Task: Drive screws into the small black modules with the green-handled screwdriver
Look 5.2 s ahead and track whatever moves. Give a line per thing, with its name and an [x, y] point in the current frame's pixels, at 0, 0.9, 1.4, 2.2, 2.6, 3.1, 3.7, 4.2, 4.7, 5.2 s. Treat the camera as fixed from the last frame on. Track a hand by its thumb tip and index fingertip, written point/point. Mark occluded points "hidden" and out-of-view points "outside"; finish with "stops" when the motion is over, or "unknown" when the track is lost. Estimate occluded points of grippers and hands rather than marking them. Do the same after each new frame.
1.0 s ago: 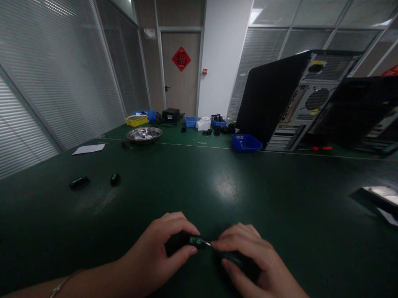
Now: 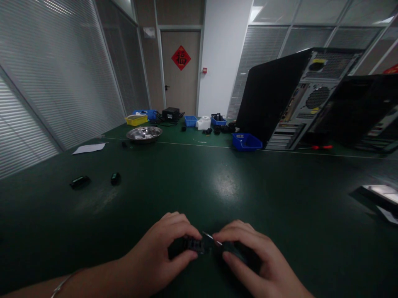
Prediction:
green-handled screwdriver: [229, 249] [229, 264] [232, 251] [227, 264] [230, 263] [231, 267] [230, 266] [229, 263] stops
small black module: [195, 245] [197, 267] [202, 274] [206, 276] [205, 277] [73, 200] [71, 202] stops
small black module: [116, 179] [116, 179] [116, 179] [116, 179] [116, 179] [116, 179] [113, 174] [136, 178] [132, 179] [129, 180]
tiny green circuit board: hidden [225, 280] [220, 266] [216, 278] [206, 268] [79, 194] [75, 195] [72, 196] stops
left hand: [192, 253]/[203, 245] [185, 263]/[206, 244] [185, 278]/[222, 257] [207, 296]/[213, 254] [202, 280]/[209, 241] [88, 198]/[93, 187] [120, 179]/[119, 170] [147, 180]/[149, 175] [154, 183]/[161, 180] [139, 170]/[141, 170]
right hand: [226, 251]/[211, 245] [236, 289]/[216, 275] [226, 270]/[217, 258] [222, 283]/[211, 271] [223, 277]/[215, 268] [222, 272]/[213, 269] [224, 277]/[214, 270] [224, 274]/[214, 268] stops

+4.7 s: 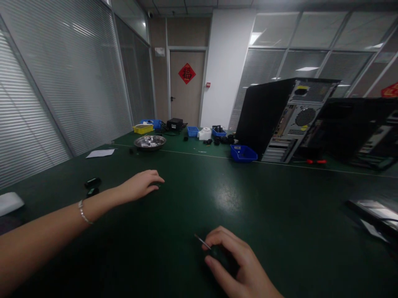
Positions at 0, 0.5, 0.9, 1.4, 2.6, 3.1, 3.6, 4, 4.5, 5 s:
left hand: [156, 186]/[162, 184] [144, 174]/[146, 174] [132, 183]/[134, 185] [122, 182]/[125, 183] [131, 175]/[133, 175] [130, 177]/[130, 175] [133, 174]/[131, 170] [134, 178]/[136, 178] stops

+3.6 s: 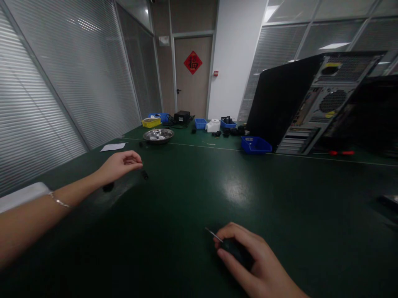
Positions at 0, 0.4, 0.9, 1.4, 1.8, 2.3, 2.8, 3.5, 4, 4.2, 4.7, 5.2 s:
tiny green circuit board: [142, 166] [145, 172] [144, 172] [144, 171] hidden hidden hidden hidden [145, 174] stops
left hand: [144, 166]/[142, 163] [145, 170]/[147, 170] [143, 169]/[145, 172] [143, 168]/[147, 171] [141, 173]/[144, 173] [140, 180]/[146, 176] [147, 176]/[144, 166] [147, 180]/[149, 174] stops

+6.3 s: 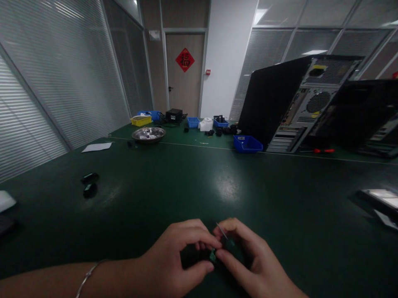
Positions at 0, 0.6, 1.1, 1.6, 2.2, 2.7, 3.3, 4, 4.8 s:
green-handled screwdriver: [229, 243] [232, 243] [232, 247] [226, 246] [231, 240] [232, 239] [232, 239] [235, 230] [231, 233]
small black module: [210, 255] [209, 246] [210, 249] [209, 253] [213, 242] [214, 244] [213, 244] [204, 223] [199, 220]
tiny green circuit board: [213, 257] [214, 245] [213, 249] hidden hidden [215, 245] [213, 245] [202, 221] [199, 220]
left hand: [211, 271]/[223, 251] [205, 254]/[212, 246] [208, 257]/[214, 247] [209, 262]/[217, 260] [216, 247]/[218, 236] [217, 249]/[215, 235] [215, 250]/[223, 240] [206, 234]/[206, 221] [198, 227]/[206, 219]
right hand: [218, 250]/[214, 242] [220, 250]/[217, 249] [221, 250]/[216, 254] [208, 251]/[210, 248] [215, 242]/[210, 240] [214, 241]/[211, 237] [211, 240]/[214, 240] [227, 231]/[222, 216] unknown

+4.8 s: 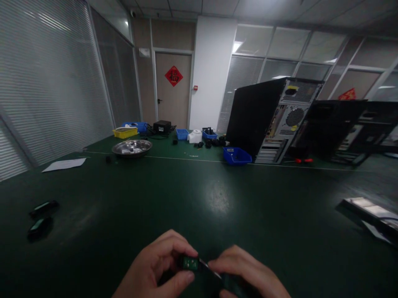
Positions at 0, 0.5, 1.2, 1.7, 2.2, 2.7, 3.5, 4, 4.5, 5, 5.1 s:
green-handled screwdriver: [232, 280] [229, 283] [227, 285] [227, 297] hidden hidden [229, 293] [239, 294] outside outside outside
small black module: [190, 263] [190, 261] [193, 267] [193, 266] [199, 259] [195, 271] [186, 284] [188, 250] [193, 270] [197, 266] [197, 264]
tiny green circuit board: [190, 263] [190, 261] [193, 266] [191, 266] [199, 255] [195, 272] outside outside outside outside outside
left hand: [190, 274]/[199, 261] [191, 274]/[198, 261] [193, 278]/[200, 265] [196, 281]/[195, 268] [201, 279]/[200, 262] [198, 283]/[198, 269] outside/[199, 289] [192, 259]/[191, 249] [196, 282]/[190, 270] [204, 280]/[192, 267] [207, 280]/[194, 264]

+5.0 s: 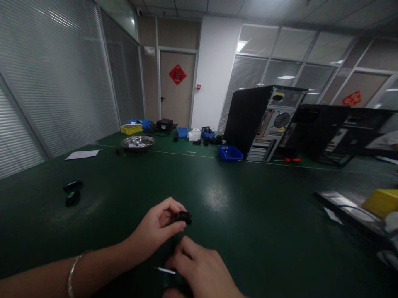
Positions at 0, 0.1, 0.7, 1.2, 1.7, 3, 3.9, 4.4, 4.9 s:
green-handled screwdriver: [178, 277] [178, 279] [208, 241] [203, 250] [198, 259] [197, 267] [196, 267] [196, 265] [196, 262]
small black module: [183, 218] [183, 217] [186, 236] [185, 238] [144, 178] hidden [102, 187] stops
tiny green circuit board: [176, 268] [178, 264] [191, 239] hidden hidden hidden hidden [103, 171] [103, 174]
left hand: [187, 225]/[180, 219] [189, 225]/[182, 218] [190, 241]/[202, 224] [195, 249]/[202, 236] [146, 177]/[151, 174] unknown
right hand: outside/[164, 273] outside/[165, 278] [195, 245]/[191, 233] [194, 254]/[184, 245] [195, 261]/[181, 258] [188, 272]/[176, 273] [189, 274]/[175, 273] [189, 271]/[176, 272] [188, 267]/[176, 267]

